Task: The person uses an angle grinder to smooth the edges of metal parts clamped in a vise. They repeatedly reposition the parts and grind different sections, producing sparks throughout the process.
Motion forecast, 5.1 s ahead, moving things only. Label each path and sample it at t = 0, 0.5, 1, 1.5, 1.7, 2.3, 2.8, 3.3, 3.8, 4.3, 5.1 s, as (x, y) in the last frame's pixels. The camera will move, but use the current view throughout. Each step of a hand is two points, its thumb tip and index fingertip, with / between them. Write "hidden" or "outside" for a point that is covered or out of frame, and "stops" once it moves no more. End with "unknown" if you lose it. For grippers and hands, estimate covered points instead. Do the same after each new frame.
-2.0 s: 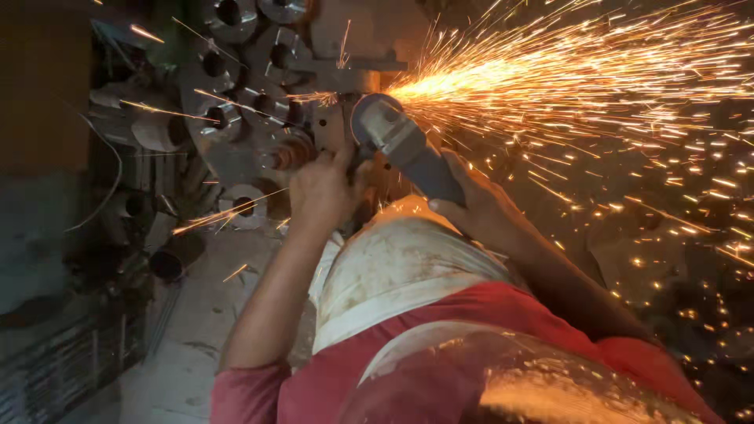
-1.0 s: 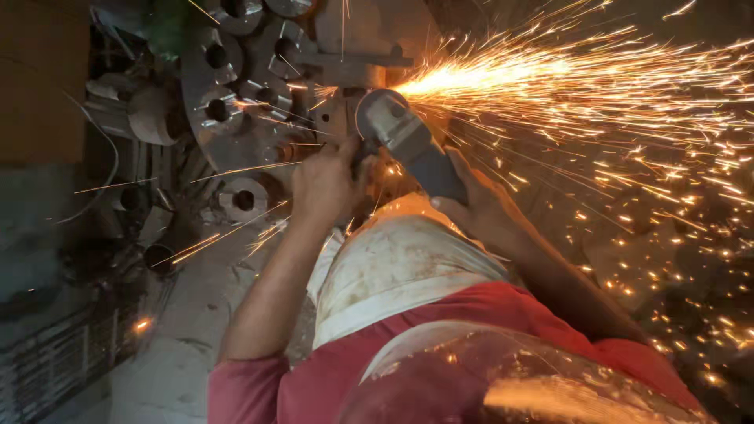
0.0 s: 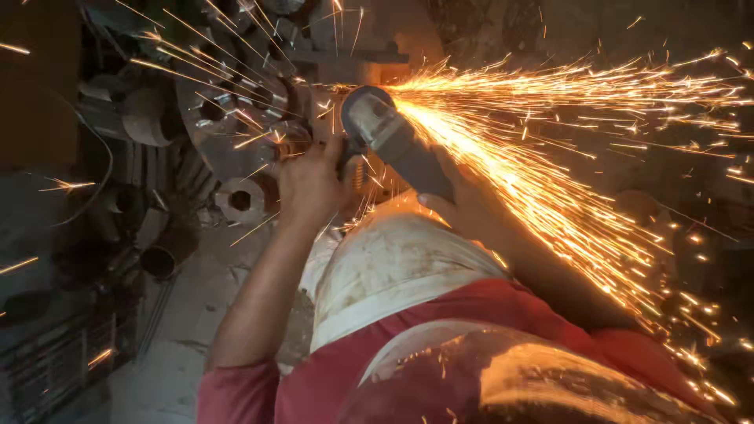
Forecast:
angle grinder: (396, 138) (403, 132) (433, 122) (415, 121) (405, 126) (420, 129) (420, 133) (421, 138) (410, 138) (397, 143) (396, 156)
left hand: (357, 161)/(339, 144) (367, 153)/(349, 137) (396, 136)/(379, 128) (369, 138)/(356, 122) (361, 143)/(345, 125) (378, 142)/(361, 126) (377, 145)/(361, 125) (375, 151)/(361, 131) (370, 151)/(353, 138) (356, 163)/(341, 150) (357, 179)/(336, 150)
right hand: (420, 201)/(436, 144) (432, 195)/(450, 142) (461, 173)/(477, 122) (446, 169)/(457, 115) (437, 172)/(450, 118) (446, 181)/(459, 126) (444, 186)/(457, 130) (444, 190)/(462, 135) (434, 192)/(449, 135) (423, 202)/(440, 147) (431, 215)/(445, 158)

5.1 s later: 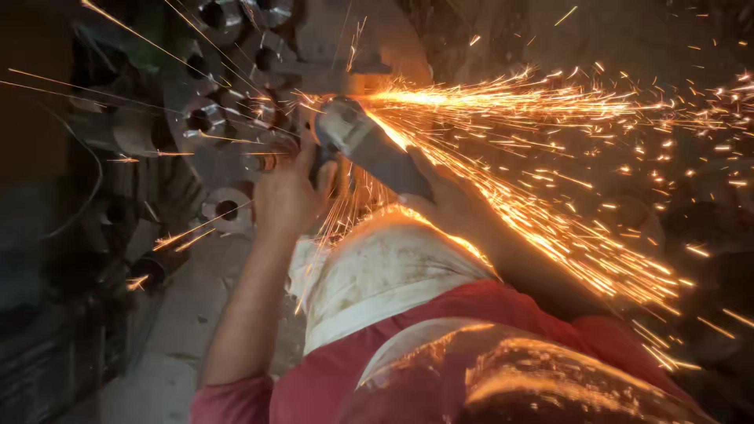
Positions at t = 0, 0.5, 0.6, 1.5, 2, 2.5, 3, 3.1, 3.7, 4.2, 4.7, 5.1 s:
angle grinder: (370, 146) (391, 137) (392, 128) (448, 109) (438, 128) (410, 119) (407, 115) (409, 116) (417, 114) (424, 112) (414, 112) (411, 116)
left hand: (332, 167)/(312, 140) (356, 159)/(341, 148) (360, 149)/(346, 141) (407, 125)/(397, 123) (394, 148)/(376, 139) (371, 136)/(354, 130) (369, 131)/(350, 127) (372, 129)/(355, 125) (384, 125)/(368, 125) (389, 130)/(373, 127) (379, 126)/(362, 124) (375, 129)/(360, 127)
right hand: (405, 202)/(417, 148) (427, 187)/(436, 135) (434, 177)/(440, 130) (479, 152)/(491, 114) (467, 179)/(481, 124) (445, 168)/(456, 115) (442, 165)/(455, 114) (443, 165)/(454, 114) (448, 166)/(453, 114) (454, 163)/(463, 112) (448, 163)/(452, 114) (447, 166)/(451, 120)

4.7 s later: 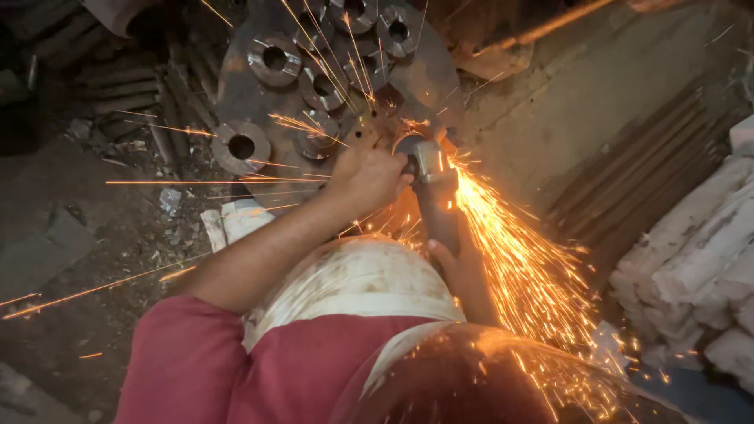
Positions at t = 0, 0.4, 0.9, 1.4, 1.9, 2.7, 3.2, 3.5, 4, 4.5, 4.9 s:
angle grinder: (436, 190) (429, 190) (430, 188) (430, 185) (430, 193) (444, 198) (458, 218) (451, 210) (440, 200) (425, 202) (418, 199)
left hand: (408, 181)/(393, 169) (402, 180)/(386, 169) (406, 178)/(390, 166) (401, 176)/(384, 166) (404, 184)/(388, 176) (416, 184)/(402, 176) (430, 199)/(418, 186) (415, 193)/(409, 172) (405, 189)/(399, 168) (384, 190)/(381, 168) (376, 188)/(374, 164)
right hand: (432, 244)/(453, 210) (429, 245)/(446, 214) (429, 246)/(450, 215) (426, 243)/(447, 210) (413, 220)/(435, 183) (427, 227)/(451, 194) (449, 266)/(479, 242) (442, 257)/(472, 227) (431, 254)/(463, 216) (424, 260)/(453, 221) (417, 258)/(446, 220)

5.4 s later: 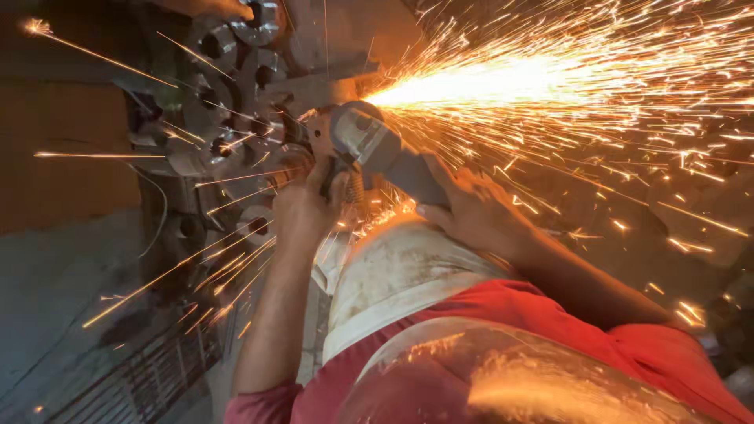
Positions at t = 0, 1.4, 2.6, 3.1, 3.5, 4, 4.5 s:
angle grinder: (385, 153) (365, 161) (382, 159) (381, 156) (370, 155) (427, 123) (397, 129)
left hand: (344, 176)/(329, 156) (327, 182)/(308, 163) (340, 190)/(322, 172) (345, 188)/(327, 172) (332, 181)/(316, 168) (390, 142)/(373, 138) (362, 156)/(344, 146)
right hand: (422, 212)/(429, 151) (405, 211)/(402, 149) (421, 210)/(417, 142) (421, 208)/(417, 141) (414, 205)/(409, 143) (465, 174)/(475, 109) (438, 182)/(442, 118)

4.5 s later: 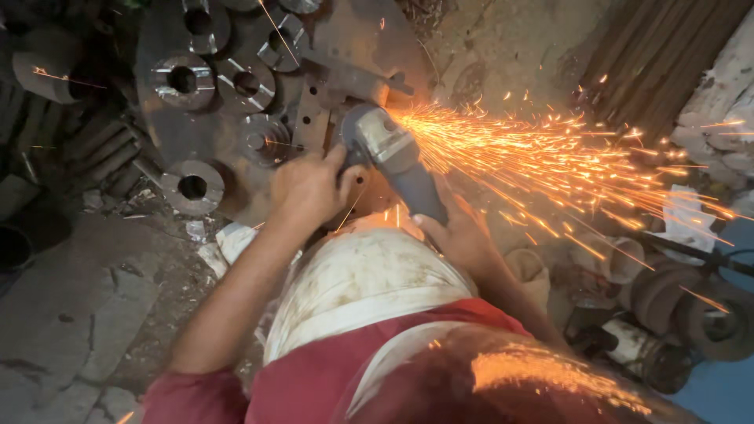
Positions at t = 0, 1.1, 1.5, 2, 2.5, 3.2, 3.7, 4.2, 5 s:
angle grinder: (401, 161) (383, 170) (380, 168) (385, 169) (380, 165) (421, 176) (399, 155) (412, 152) (417, 153)
left hand: (360, 170)/(340, 154) (332, 176)/(317, 153) (330, 181)/(316, 156) (332, 186)/(317, 162) (329, 181)/(315, 158) (376, 189)/(358, 172) (353, 172)/(335, 158) (368, 174)/(348, 162) (371, 170)/(351, 160)
right hand: (418, 221)/(438, 169) (404, 228)/(419, 174) (409, 232)/(421, 175) (417, 229)/(427, 173) (409, 228)/(421, 173) (439, 230)/(460, 189) (426, 214)/(441, 166) (441, 216)/(453, 169) (444, 214)/(459, 166)

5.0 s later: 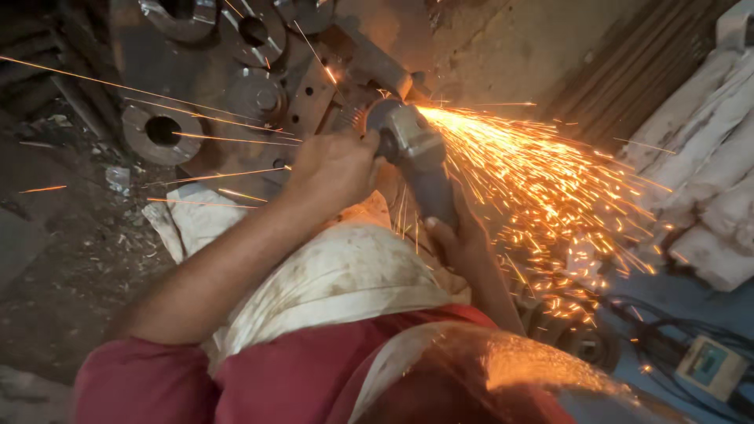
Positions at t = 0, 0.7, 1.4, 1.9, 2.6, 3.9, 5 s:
angle grinder: (423, 160) (406, 151) (385, 130) (382, 125) (382, 117) (409, 157) (401, 148)
left hand: (380, 166)/(361, 151) (367, 157)/(350, 143) (343, 142)/(326, 117) (337, 136)/(320, 115) (332, 123)/(309, 103) (366, 157)/(347, 140) (362, 144)/(348, 123)
right hand: (431, 223)/(451, 182) (418, 215)/(440, 171) (397, 196)/(416, 149) (398, 196)/(412, 146) (396, 186)/(419, 135) (412, 220)/(435, 176) (408, 212)/(434, 173)

